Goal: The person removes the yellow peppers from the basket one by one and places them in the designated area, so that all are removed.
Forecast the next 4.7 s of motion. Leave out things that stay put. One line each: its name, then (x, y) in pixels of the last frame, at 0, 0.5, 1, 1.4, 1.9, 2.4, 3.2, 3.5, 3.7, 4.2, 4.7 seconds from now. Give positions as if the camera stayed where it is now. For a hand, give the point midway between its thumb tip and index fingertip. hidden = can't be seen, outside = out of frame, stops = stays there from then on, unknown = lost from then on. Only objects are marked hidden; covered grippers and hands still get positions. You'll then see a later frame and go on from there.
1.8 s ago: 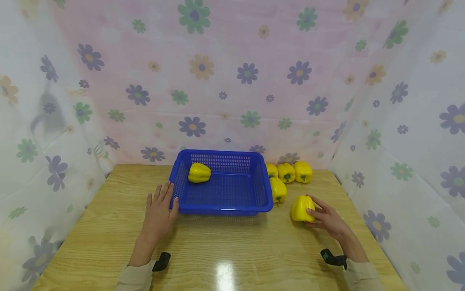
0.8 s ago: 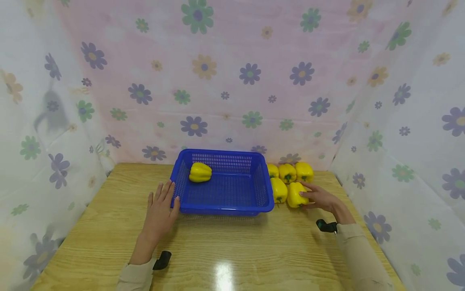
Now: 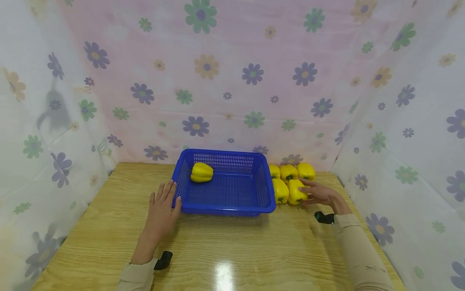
right hand: (304, 185) (303, 184) (304, 184) (304, 184) (304, 184) (309, 183) (273, 189) (256, 190) (246, 186) (227, 169) (221, 166)

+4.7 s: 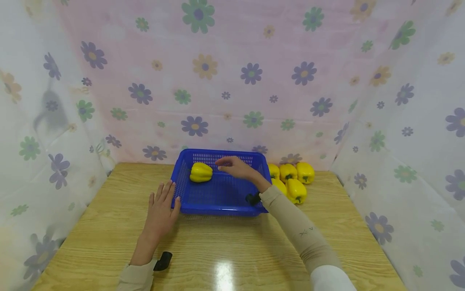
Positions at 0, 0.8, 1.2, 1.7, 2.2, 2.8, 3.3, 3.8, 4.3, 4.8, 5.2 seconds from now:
yellow bell pepper: (201, 172) (201, 172) (201, 172) (199, 173) (198, 177) (196, 184) (194, 187) (198, 187) (205, 192) (212, 199) (212, 199)
right hand: (220, 167) (214, 170) (213, 170) (209, 171) (208, 175) (205, 177) (207, 184) (203, 175) (205, 183) (215, 190) (213, 197)

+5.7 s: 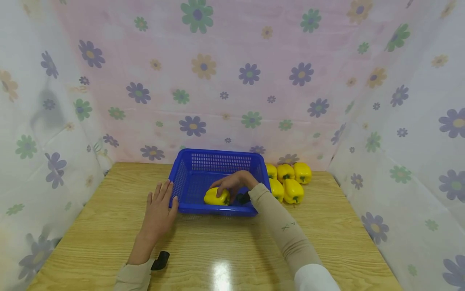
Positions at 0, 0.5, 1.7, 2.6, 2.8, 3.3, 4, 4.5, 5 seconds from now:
yellow bell pepper: (217, 197) (220, 196) (222, 180) (232, 167) (236, 168) (246, 179) (269, 195) (287, 210) (313, 213)
right hand: (216, 195) (218, 193) (222, 174) (234, 159) (239, 159) (253, 170) (280, 186) (298, 201) (324, 206)

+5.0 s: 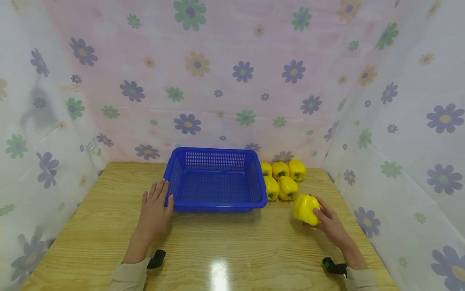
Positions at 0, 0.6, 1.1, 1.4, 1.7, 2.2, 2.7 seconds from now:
yellow bell pepper: (307, 209) (314, 199) (311, 191) (309, 189) (307, 188) (304, 187) hidden
right hand: (318, 202) (322, 192) (318, 184) (315, 182) (311, 180) (310, 179) unknown

